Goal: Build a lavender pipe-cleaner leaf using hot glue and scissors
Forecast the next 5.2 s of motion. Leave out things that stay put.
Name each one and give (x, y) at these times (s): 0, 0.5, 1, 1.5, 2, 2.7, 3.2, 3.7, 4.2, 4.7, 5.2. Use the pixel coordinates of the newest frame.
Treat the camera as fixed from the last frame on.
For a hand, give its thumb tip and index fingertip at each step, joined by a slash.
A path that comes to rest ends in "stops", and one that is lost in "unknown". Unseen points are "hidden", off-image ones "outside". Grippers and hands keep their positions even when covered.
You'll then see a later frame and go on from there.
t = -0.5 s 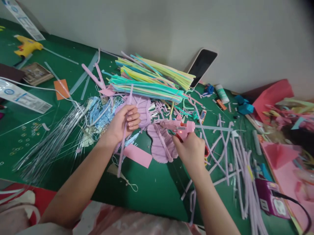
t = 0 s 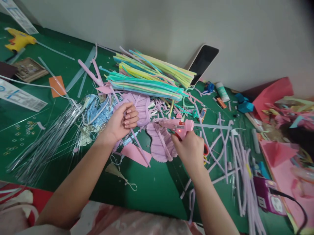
pink hot glue gun: (179, 125) (178, 125) (178, 126) (178, 126) (178, 128) (181, 131) (182, 134) (184, 137) (186, 139) (187, 142) (188, 145)
right hand: (175, 134)/(178, 137) (175, 134)/(177, 137) (175, 134)/(178, 136) (177, 136)/(179, 137) (178, 137)/(180, 139) (180, 140)/(182, 140) (182, 142)/(182, 143) (182, 145)/(183, 149) (184, 147)/(185, 152) (186, 150)/(187, 153) (187, 153)/(187, 158)

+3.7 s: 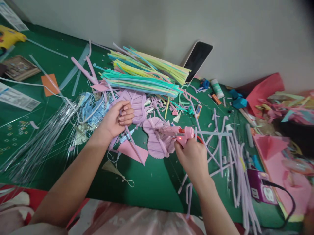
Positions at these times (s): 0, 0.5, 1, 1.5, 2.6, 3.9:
pink hot glue gun: (180, 133) (182, 135) (182, 137) (184, 140) (187, 147) (191, 153)
right hand: (178, 141)/(180, 145) (180, 143)/(182, 148) (182, 146)/(183, 149) (183, 149)/(184, 154) (186, 155)/(187, 156) (190, 161)/(193, 175)

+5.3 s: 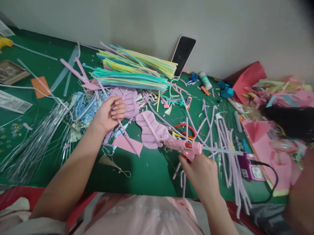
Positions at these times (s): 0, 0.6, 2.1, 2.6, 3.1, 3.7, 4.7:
pink hot glue gun: (186, 147) (185, 146) (188, 150) (209, 115) (209, 119) stops
lavender pipe cleaner: (119, 121) (118, 120) (119, 121) (139, 140) (164, 140) (185, 150) (164, 160)
lavender pipe-cleaner leaf with green stem: (152, 130) (152, 130) (152, 130) (152, 130) (152, 130) (153, 129) (148, 151)
left hand: (122, 99)/(114, 104) (121, 99)/(115, 104) (122, 99)/(114, 103) (128, 102)/(121, 108) unknown
right hand: (183, 154)/(187, 165) (183, 155)/(188, 166) (187, 159)/(191, 170) (206, 114)/(214, 120) (169, 146)/(166, 146) (184, 147)/(182, 147) (170, 162)/(166, 161)

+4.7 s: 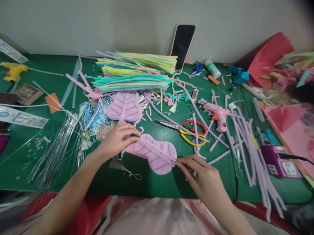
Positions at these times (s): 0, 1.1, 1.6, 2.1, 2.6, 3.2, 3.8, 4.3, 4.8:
left hand: (139, 138)/(141, 138) (137, 140)/(138, 142) (137, 141)/(140, 142) (137, 140)/(140, 141) (140, 152)/(147, 142) (158, 181)/(153, 149) (158, 180)/(153, 149) (163, 187)/(161, 153) (163, 187)/(160, 152)
right hand: (180, 164)/(175, 163) (184, 167)/(178, 165) (185, 172)/(176, 167) (184, 171)/(174, 166) (183, 171)/(174, 167) (183, 172)/(174, 165) (182, 171)/(175, 165) (182, 171)/(175, 165) (176, 171)/(171, 164)

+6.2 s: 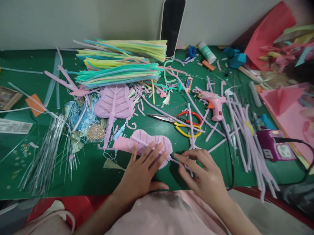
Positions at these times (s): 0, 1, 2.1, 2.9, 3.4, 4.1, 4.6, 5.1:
left hand: (168, 188)/(166, 153) (156, 178)/(150, 143) (155, 171)/(150, 141) (149, 173)/(143, 140) (150, 174)/(144, 141) (159, 183)/(155, 148) (159, 180)/(155, 147) (165, 186)/(161, 152)
right hand: (182, 163)/(174, 157) (160, 164)/(154, 153) (160, 163)/(154, 152) (156, 161)/(149, 149) (154, 160)/(148, 148) (161, 161)/(157, 152) (162, 161)/(158, 152) (168, 158)/(165, 157)

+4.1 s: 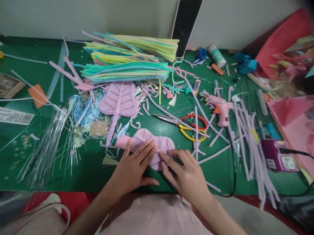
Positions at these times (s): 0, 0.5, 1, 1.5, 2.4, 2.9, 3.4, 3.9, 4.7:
lavender pipe cleaner: (171, 160) (171, 160) (171, 160) (171, 159) (174, 161) (172, 161) (170, 159) (171, 160) (159, 158)
lavender pipe-cleaner leaf with green stem: (154, 149) (154, 149) (154, 149) (154, 149) (154, 149) (153, 149) (153, 149) (154, 149) (147, 147)
left hand: (160, 185)/(158, 149) (160, 182)/(158, 148) (167, 188)/(164, 154) (167, 189)/(165, 153) (138, 155)/(138, 135) (130, 147)/(135, 138) (132, 134)/(132, 136) (134, 133)/(134, 136) (132, 139)/(133, 130)
right hand: (164, 163)/(160, 153) (165, 163)/(161, 153) (171, 161)/(168, 159) (171, 159)/(169, 157) (206, 154)/(206, 159) (179, 158)/(178, 160) (166, 157)/(164, 155) (165, 157)/(161, 157) (139, 144)/(138, 136)

